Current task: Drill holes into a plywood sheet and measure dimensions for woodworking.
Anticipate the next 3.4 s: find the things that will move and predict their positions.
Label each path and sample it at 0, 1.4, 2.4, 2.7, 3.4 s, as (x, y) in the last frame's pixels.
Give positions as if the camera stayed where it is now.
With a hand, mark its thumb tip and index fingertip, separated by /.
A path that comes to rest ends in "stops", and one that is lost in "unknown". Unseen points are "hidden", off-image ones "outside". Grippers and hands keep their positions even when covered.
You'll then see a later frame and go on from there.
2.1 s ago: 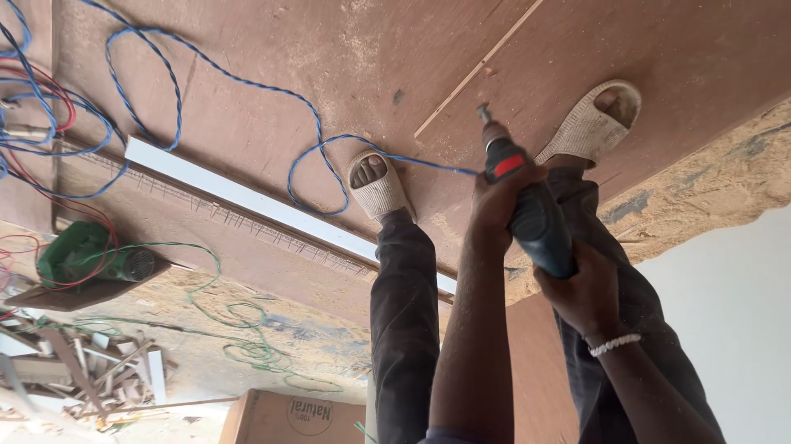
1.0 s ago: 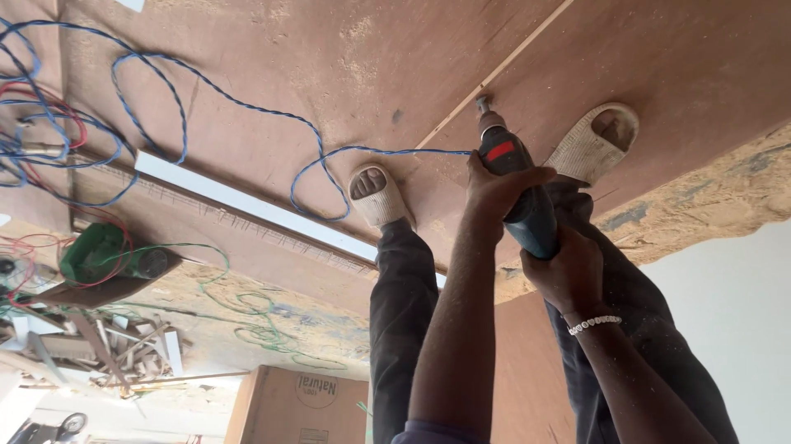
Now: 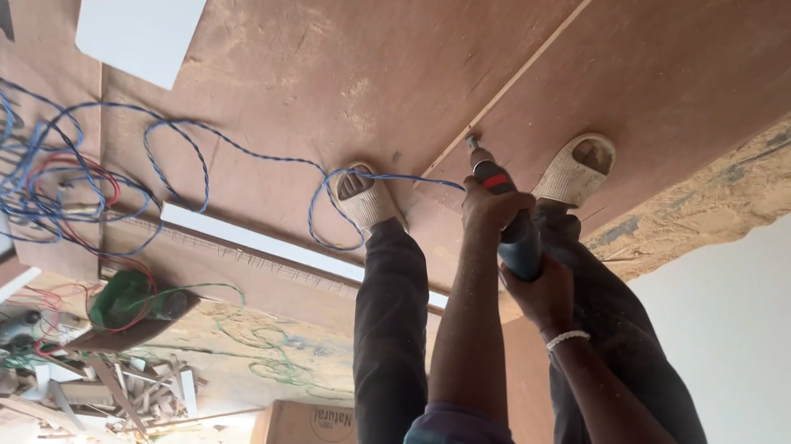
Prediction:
left hand: (525, 211)/(474, 183) (511, 205)/(469, 182) (528, 201)/(481, 192) stops

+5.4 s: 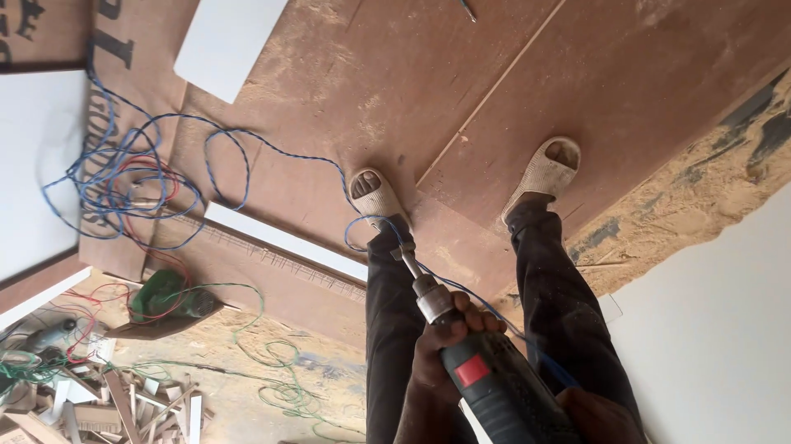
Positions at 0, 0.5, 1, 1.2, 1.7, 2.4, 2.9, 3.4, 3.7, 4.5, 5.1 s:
dark green electric drill: (492, 376) (620, 281) (592, 287) (549, 331) (536, 353) (582, 263) (510, 216) (489, 204) stops
blue twisted power cable: (262, 141) (249, 146) (191, 145) (212, 163) (254, 187) (243, 182) (234, 172) (248, 116) stops
left hand: (458, 335)/(462, 305) (495, 420)/(458, 422) (146, 433)/(164, 421) (389, 284)/(390, 277) (523, 273)/(519, 271) (491, 263)/(499, 274) (397, 246)/(381, 233) (494, 176)/(491, 184) stops
right hand: (571, 410)/(564, 400) (641, 344)/(615, 314) (612, 349)/(628, 348) (595, 388)/(605, 357) (603, 398)/(592, 379) (572, 318)/(566, 298) (527, 266)/(540, 256) (502, 248)/(510, 238) (498, 242)/(510, 236) (504, 241)/(514, 235) (505, 240)/(514, 232)

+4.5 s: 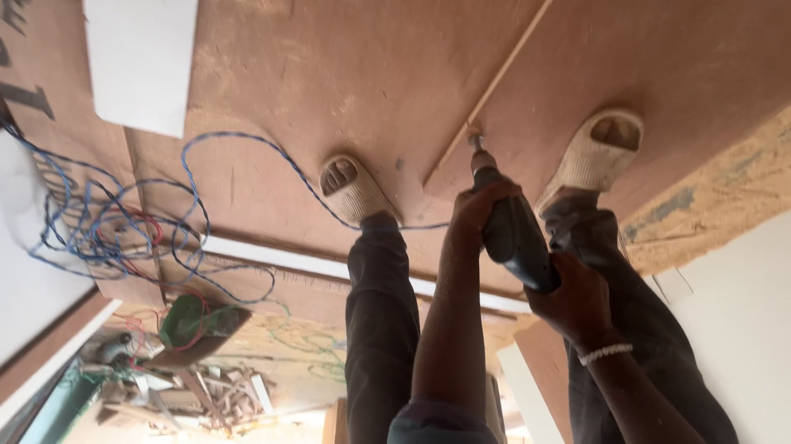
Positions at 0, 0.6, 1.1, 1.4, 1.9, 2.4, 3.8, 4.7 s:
left hand: (515, 190)/(509, 192) (513, 186)/(509, 187) (511, 182)/(505, 184) (513, 182)/(501, 192) (516, 184)/(503, 192) (516, 180)/(503, 188) (530, 232)/(527, 222) (579, 291)/(584, 275)
right hand: (530, 277)/(543, 269) (531, 275)/(544, 266) (530, 269)/(542, 265) (527, 270)/(540, 264) (521, 270)/(535, 268) (525, 269)/(540, 259) (539, 262)/(551, 256) (543, 269)/(552, 259)

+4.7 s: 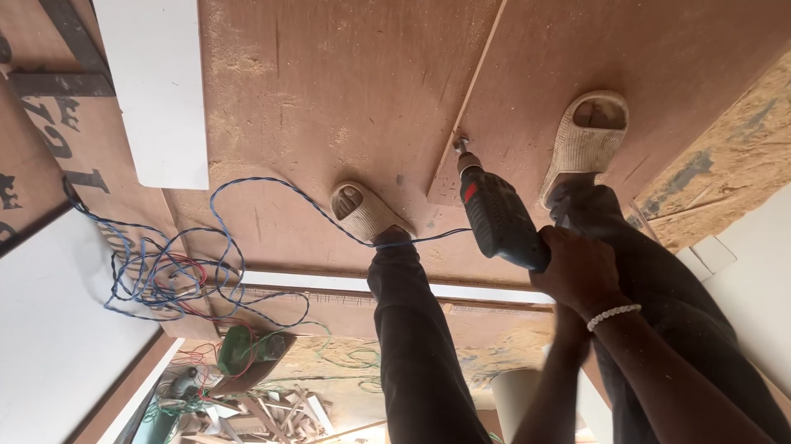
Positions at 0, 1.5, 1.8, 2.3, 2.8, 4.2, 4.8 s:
dark green electric drill: (497, 215) (499, 217) (501, 214) (503, 212) (516, 283) (498, 224) (504, 222)
left hand: (589, 279)/(594, 263) (466, 160)/(476, 161) (486, 178)/(479, 159) (488, 165)/(488, 166) (483, 216)/(482, 215) (491, 198)/(495, 194) (502, 192)/(501, 191)
right hand: (538, 262)/(546, 251) (537, 266)/(545, 251) (544, 264)/(547, 253) (539, 260)/(545, 248) (571, 335)/(577, 305) (535, 270)/(539, 256) (535, 269)/(540, 256)

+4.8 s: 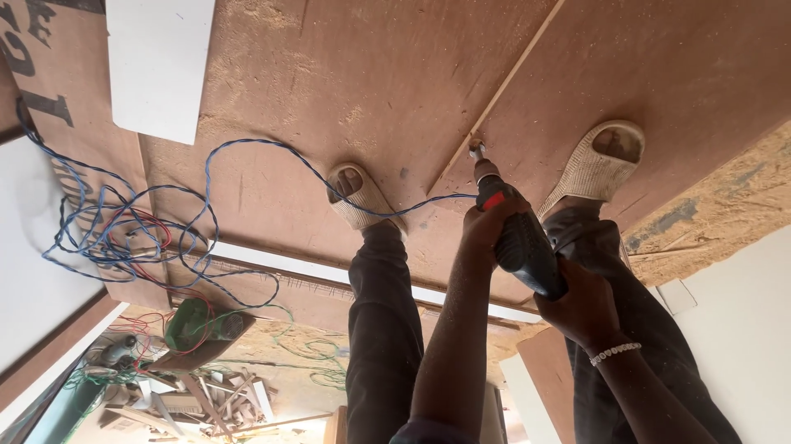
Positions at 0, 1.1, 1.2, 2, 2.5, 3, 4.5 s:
left hand: (523, 203)/(517, 202) (520, 200)/(508, 200) (520, 205)/(511, 203) (550, 331)/(556, 315) (488, 207)/(508, 200) (520, 208)/(521, 207) (516, 204)/(511, 200)
right hand: (542, 287)/(549, 275) (537, 279)/(549, 266) (540, 279)/(551, 266) (538, 276)/(552, 265) (550, 278)/(557, 259) (544, 276)/(555, 265) (530, 285)/(539, 271)

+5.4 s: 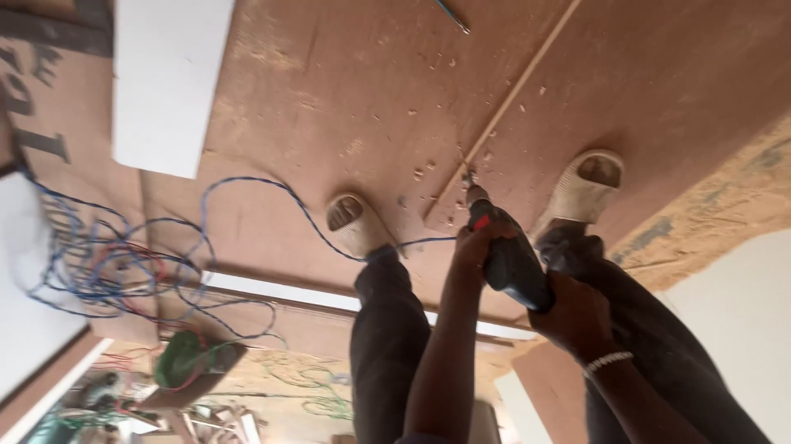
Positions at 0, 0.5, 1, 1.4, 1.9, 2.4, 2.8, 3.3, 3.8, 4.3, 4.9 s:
dark green electric drill: (508, 253) (506, 251) (506, 256) (510, 252) (508, 255) (509, 254) (508, 252) (508, 251) (505, 248) (505, 252) (520, 325)
left hand: (507, 229)/(504, 225) (509, 229)/(506, 223) (510, 233)/(507, 229) (512, 233)/(505, 227) (510, 233)/(505, 224) (512, 232)/(505, 225) (511, 232)/(506, 227) (509, 221)/(502, 215) (509, 225)/(500, 223) (510, 230)/(502, 227) (514, 287)/(522, 286)
right hand: (538, 300)/(546, 293) (534, 301)/(542, 290) (535, 308)/(543, 296) (539, 305)/(546, 294) (538, 304)/(545, 293) (539, 303)/(546, 291) (537, 302)/(545, 294) (538, 297)/(545, 284) (530, 302)/(539, 297) (530, 303)/(537, 297) (554, 388)/(561, 370)

